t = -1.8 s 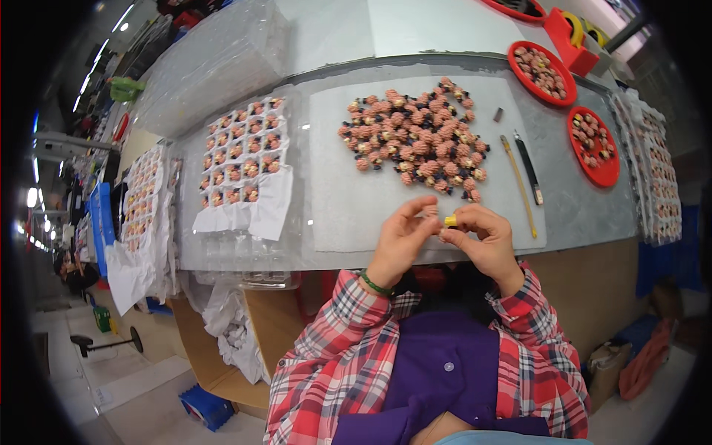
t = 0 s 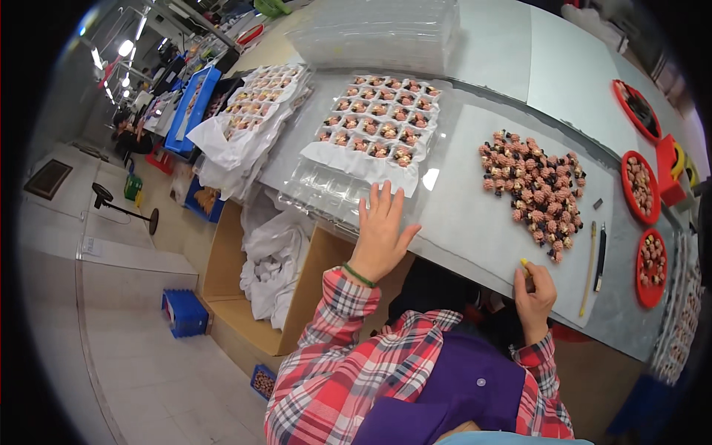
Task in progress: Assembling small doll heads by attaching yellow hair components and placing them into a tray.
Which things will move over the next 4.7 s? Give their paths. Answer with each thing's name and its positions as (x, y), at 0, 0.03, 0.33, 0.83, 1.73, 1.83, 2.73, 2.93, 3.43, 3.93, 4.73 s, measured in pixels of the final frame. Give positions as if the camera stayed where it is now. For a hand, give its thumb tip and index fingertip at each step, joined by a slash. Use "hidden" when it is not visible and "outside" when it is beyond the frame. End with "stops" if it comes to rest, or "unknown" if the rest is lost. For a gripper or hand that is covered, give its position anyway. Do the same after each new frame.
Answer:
white tissue paper sheet: hidden hidden hidden (249, 310) (232, 272) (226, 269) (425, 254) (435, 289) (458, 274) (452, 253) (360, 255)
left hand: (416, 228)/(402, 191) (412, 231)/(398, 195) (430, 282)/(436, 265) (347, 264)/(344, 254) (207, 281)/(212, 282) (199, 280)/(203, 278) (311, 196)/(320, 191) (350, 194)/(354, 191) (468, 267)/(474, 234) (403, 222)/(397, 212) (310, 211)/(311, 209)
right hand: (521, 272)/(527, 266) (522, 271)/(528, 265) (522, 269)/(526, 263) (524, 268)/(528, 259) (477, 241)/(475, 230) (426, 247)/(422, 238) (556, 228)/(563, 212) (529, 267)/(557, 233) (481, 232)/(476, 225) (511, 217)/(506, 212) (439, 255)/(437, 233)

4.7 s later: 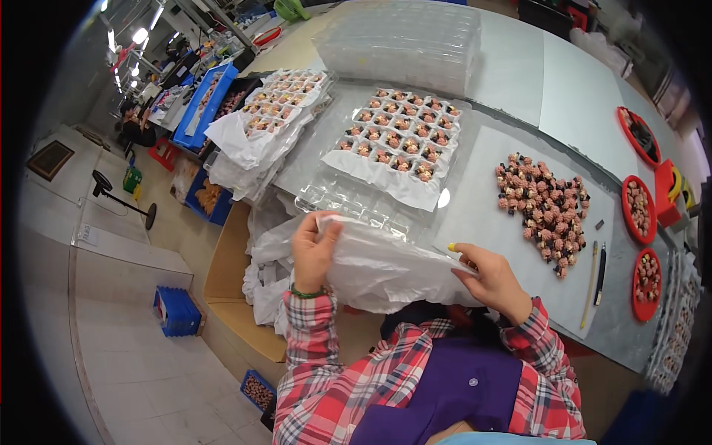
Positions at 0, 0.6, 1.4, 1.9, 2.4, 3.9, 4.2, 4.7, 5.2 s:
white tissue paper sheet: (389, 267) (376, 207) (379, 213) (385, 231) (369, 221) (384, 224) stops
small pink-haired doll: hidden hidden hidden hidden hidden (499, 230) (489, 230) (481, 232) (489, 228)
small pink-haired doll: hidden hidden hidden hidden hidden hidden (529, 194) (492, 233) (503, 234)
left hand: (337, 221)/(337, 219) (313, 149)/(308, 151) (363, 188)/(354, 162) (364, 190)/(354, 162) (437, 263)/(450, 225) (490, 229)/(497, 221) (484, 219)/(496, 219) (489, 239)/(495, 227) (494, 239)/(498, 220)
right hand: (458, 271)/(458, 250) (447, 210)/(452, 207) (392, 259)/(399, 229) (429, 311)/(437, 324) (465, 266)/(466, 250) (497, 241)/(513, 225) (529, 199)/(531, 185) (498, 241)/(500, 227) (510, 244)/(516, 229)

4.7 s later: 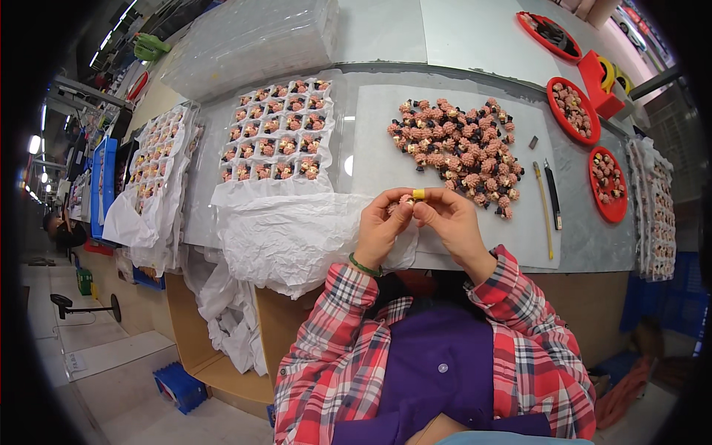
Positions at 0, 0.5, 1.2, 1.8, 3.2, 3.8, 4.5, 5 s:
white tissue paper sheet: (291, 238) (291, 238) (291, 238) (309, 246) (303, 227) (299, 231) stops
small pink-haired doll: (393, 208) (399, 201) (406, 193) (225, 233) hidden (223, 199) stops
small pink-haired doll: (407, 201) (420, 198) (416, 186) (227, 228) hidden hidden hidden hidden
left hand: (407, 209)/(410, 192) (411, 208)/(410, 184) (414, 202)/(405, 175) (239, 227)/(226, 215) (238, 194)/(219, 184) (297, 233)/(274, 197) (416, 215)/(421, 203) (418, 221)/(421, 204)
right hand: (416, 209)/(413, 192) (432, 206)/(434, 187) (424, 181)/(419, 166) (366, 209)/(360, 187) (358, 185)/(358, 168) (404, 219)/(400, 198) (430, 221)/(434, 183) (435, 231)/(452, 195)

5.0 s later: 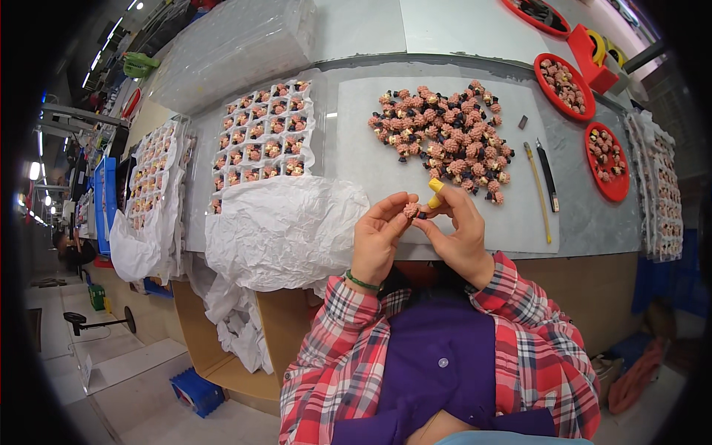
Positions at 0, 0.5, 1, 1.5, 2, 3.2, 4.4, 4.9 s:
small pink-haired doll: (413, 210) (401, 223) (390, 218) (398, 213) (388, 226) hidden (232, 201) (232, 201)
small pink-haired doll: hidden (436, 167) (414, 208) (415, 210) (407, 225) hidden hidden hidden
small pink-haired doll: hidden hidden hidden hidden hidden (407, 159) (399, 212) (405, 211)
left hand: (403, 212)/(405, 194) (395, 207)/(404, 199) (401, 208)/(407, 200) (402, 213)/(404, 195) (397, 236)/(390, 206) (264, 208)/(237, 191) (394, 204)/(400, 194) (404, 218)/(405, 195)
right hand: (420, 221)/(433, 184) (440, 156)/(435, 138) (419, 221)/(417, 185) (426, 218)/(427, 198) (408, 214)/(401, 213) (405, 174)/(403, 157) (406, 216)/(405, 196) (421, 218)/(421, 195)

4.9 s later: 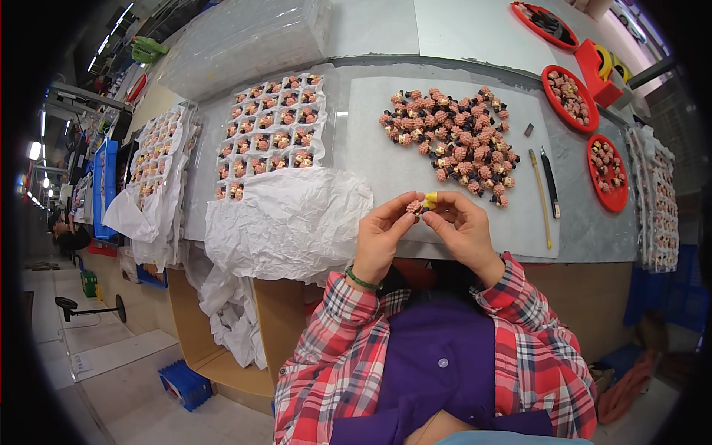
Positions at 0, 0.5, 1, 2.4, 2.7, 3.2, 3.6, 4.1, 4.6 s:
small pink-haired doll: (415, 208) (401, 211) hidden (406, 227) (251, 193) stops
small pink-haired doll: hidden (425, 149) (418, 208) (416, 219) (253, 189) hidden hidden hidden hidden
small pink-haired doll: hidden hidden hidden hidden hidden hidden hidden (436, 151) (416, 211)
left hand: (411, 216)/(413, 193) (389, 197)/(400, 188) (408, 210)/(412, 196) (410, 234)/(408, 200) (262, 193)/(248, 174) (277, 189)/(247, 177) (351, 225)/(339, 191) (407, 218)/(416, 210) (414, 217)/(413, 198)
right hand: (429, 216)/(429, 194) (425, 155)/(425, 138) (425, 214)/(429, 179) (422, 216)/(417, 201) (427, 208)/(416, 201) (428, 208)/(427, 193) (433, 169)/(428, 153) (440, 159)/(435, 144) (427, 222)/(430, 198)

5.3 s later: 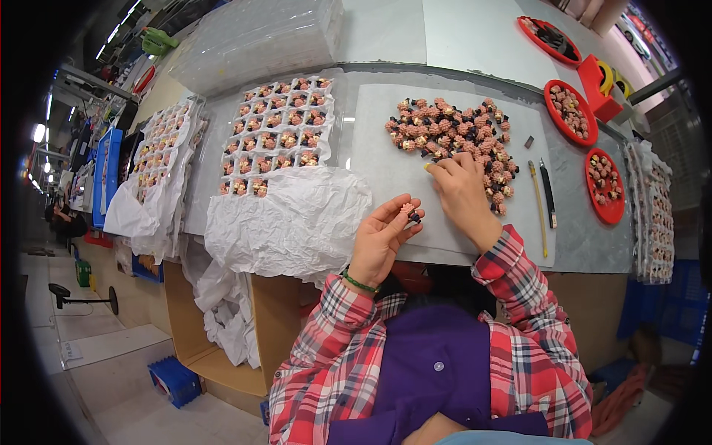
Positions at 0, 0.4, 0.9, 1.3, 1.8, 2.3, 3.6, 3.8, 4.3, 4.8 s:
small pink-haired doll: (411, 214) (408, 230) (402, 219) (397, 211) (396, 230) hidden (281, 186) stops
small pink-haired doll: hidden (419, 214) (416, 213) (425, 221) (409, 225) hidden hidden hidden hidden hidden
small pink-haired doll: hidden hidden hidden hidden hidden hidden (408, 216) (414, 216) (398, 222) (409, 236)
left hand: (401, 210)/(409, 197) (402, 204)/(420, 199) (403, 213)/(413, 200) (401, 211)/(409, 200) (407, 237)/(405, 203) (292, 183)/(275, 168) (394, 212)/(409, 206) (403, 215)/(410, 203) (391, 211)/(403, 203) (410, 211)/(424, 208)
right hand: (439, 185)/(433, 168) (427, 206)/(423, 190) (424, 220)/(425, 201) (430, 224)/(433, 209) (430, 213)/(420, 208) (436, 209)/(426, 208) (425, 228)/(424, 214) (422, 228)/(423, 213) (450, 193)/(437, 176) (432, 204)/(431, 184)

